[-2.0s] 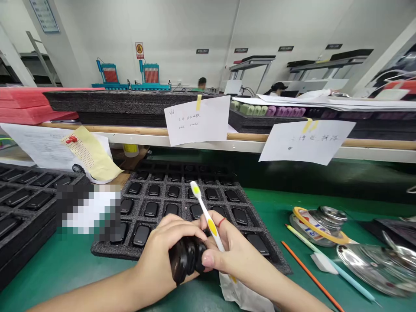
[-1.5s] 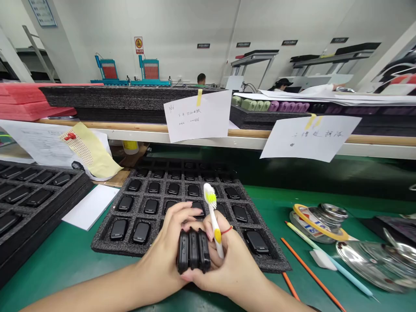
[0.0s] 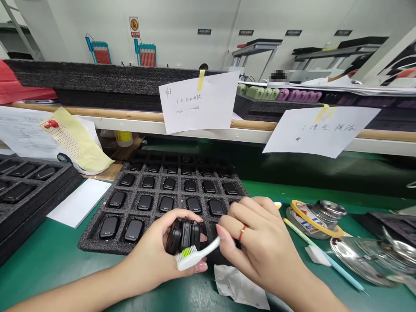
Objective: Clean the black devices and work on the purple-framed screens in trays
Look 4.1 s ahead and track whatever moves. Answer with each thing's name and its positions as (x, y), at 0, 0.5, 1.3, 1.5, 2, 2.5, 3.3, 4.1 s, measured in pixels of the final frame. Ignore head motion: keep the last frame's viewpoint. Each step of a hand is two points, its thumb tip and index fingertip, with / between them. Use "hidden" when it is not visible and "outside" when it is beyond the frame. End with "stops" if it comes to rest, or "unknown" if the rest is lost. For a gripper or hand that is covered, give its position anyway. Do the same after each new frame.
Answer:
stack of black smartwatch bodies: (184, 237) (184, 236) (186, 246) (183, 236) (188, 241) (186, 238) (189, 251) (190, 256)
yellow and white toothbrush: (224, 236) (239, 233) (325, 255) (348, 285) stops
white cleaning cloth: (239, 287) (239, 287) (239, 287) (239, 287) (203, 252) (191, 248) outside outside
left hand: (209, 270)/(197, 223) (206, 264)/(196, 222) (212, 277)/(198, 228) (205, 259)/(195, 223) (201, 268)/(199, 230) (204, 259)/(198, 227) (198, 239)/(207, 227) (219, 298)/(204, 239)
right hand: (223, 207)/(232, 227) (234, 201)/(244, 225) (319, 240)/(330, 259) (275, 271)/(265, 274) (216, 260)/(212, 265) (196, 242)/(200, 252) (192, 293)/(189, 209) (178, 280)/(181, 195)

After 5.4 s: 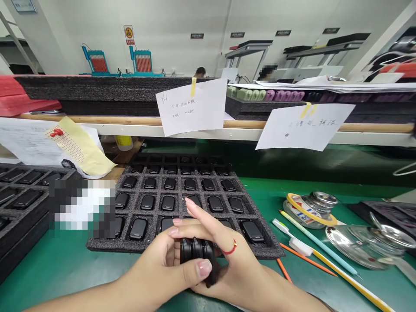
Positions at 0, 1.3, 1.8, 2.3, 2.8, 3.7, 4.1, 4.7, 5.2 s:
stack of black smartwatch bodies: (197, 258) (196, 265) (195, 259) (199, 249) stops
left hand: (217, 266)/(212, 240) (201, 269)/(221, 252) (220, 284)/(223, 247) (222, 286)/(213, 235) (214, 266)/(213, 234) (185, 251)/(192, 212) (182, 258)/(188, 214) (182, 259)/(187, 214) (201, 255)/(205, 212)
right hand: (180, 273)/(189, 200) (210, 201)/(183, 201) (179, 291)/(185, 192) (183, 271)/(196, 189) (186, 272)/(195, 189) (195, 247)/(203, 188) (191, 251)/(202, 192) (195, 245)/(199, 195) (193, 250)/(202, 192)

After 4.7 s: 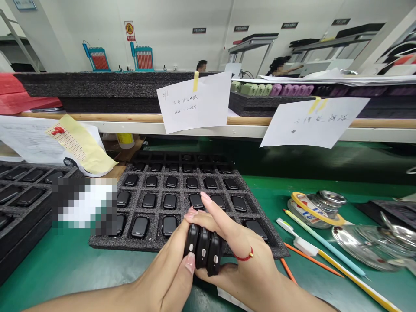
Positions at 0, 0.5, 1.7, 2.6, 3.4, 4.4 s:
stack of black smartwatch bodies: (203, 249) (204, 248) (206, 250) (196, 256) (195, 272) (200, 260)
left hand: (184, 259)/(189, 213) (203, 256)/(207, 211) (214, 263)/(215, 226) (227, 276)/(221, 244) (203, 277)/(222, 254) (215, 286)/(192, 204)
right hand: (196, 245)/(201, 194) (195, 249)/(204, 191) (188, 266)/(203, 188) (185, 271)/(197, 200) (226, 230)/(206, 186) (182, 298)/(199, 189)

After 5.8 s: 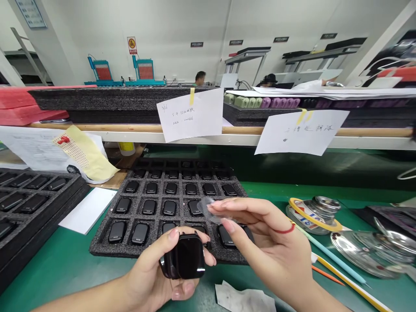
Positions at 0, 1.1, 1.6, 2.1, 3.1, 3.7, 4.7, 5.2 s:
stack of black smartwatch bodies: (185, 257) (173, 226) (175, 227) (180, 233) (180, 229) (181, 234) (174, 225) (191, 220)
white cleaning cloth: (244, 299) (244, 299) (244, 299) (244, 299) (244, 299) (195, 256) (236, 280) (258, 285)
left hand: (181, 225)/(205, 239) (173, 201)/(185, 214) (175, 201)/(188, 214) (179, 209)/(194, 222) (183, 207)/(194, 216) (180, 207)/(194, 221) (176, 205)/(187, 213) unknown
right hand: (223, 219)/(223, 207) (254, 161)/(253, 160) (202, 226)/(193, 197) (194, 263)/(173, 212) (295, 232)/(282, 232) (205, 265)/(193, 264) (230, 268)/(229, 272) (373, 268)/(353, 265)

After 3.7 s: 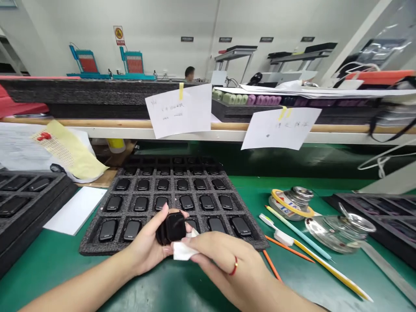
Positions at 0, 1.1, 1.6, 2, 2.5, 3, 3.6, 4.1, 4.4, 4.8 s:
stack of black smartwatch bodies: (172, 229) (166, 220) (182, 214) (199, 208) (227, 198) (318, 73) (358, 46) (385, 41) (313, 55) (229, 161)
white cleaning cloth: (186, 248) (219, 267) (226, 267) stops
slim utility knife: hidden hidden hidden hidden hidden (346, 189) hidden hidden hidden (348, 176)
clear protective film sheet: hidden hidden hidden hidden hidden outside outside hidden (413, 38) (286, 145)
left hand: (171, 202)/(185, 215) (168, 201)/(178, 208) unknown
right hand: (195, 256)/(184, 256) (219, 257)/(218, 261) (337, 246)/(322, 245) (396, 261)/(384, 263) (340, 204)/(338, 201) (330, 191)/(330, 186) outside outside outside (354, 179)/(344, 193)

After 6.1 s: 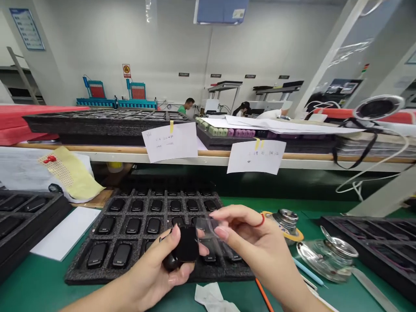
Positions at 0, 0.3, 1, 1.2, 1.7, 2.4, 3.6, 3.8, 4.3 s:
stack of black smartwatch bodies: (181, 247) (182, 257) (183, 256) (185, 262) (188, 255) (185, 258) (180, 255) (181, 255) (185, 259)
clear protective film sheet: (207, 231) (186, 256) (190, 254) hidden hidden hidden hidden hidden hidden
small clear screen film: hidden hidden hidden hidden hidden hidden hidden (185, 253) (215, 223)
left hand: (181, 222)/(199, 236) (180, 224)/(198, 245) (181, 227)/(194, 252) (186, 234)/(194, 250) (186, 233)/(187, 246) (195, 246)/(183, 250) (180, 221)/(195, 243) (181, 223)/(192, 244) (183, 224)/(203, 246)
right hand: (212, 227)/(209, 221) (193, 255)/(194, 238) (193, 261)/(188, 229) (180, 281)/(178, 239) (185, 287)/(186, 233) (199, 237)/(183, 238) (185, 276)/(186, 236) (187, 267)/(194, 263) (231, 215)/(231, 227)

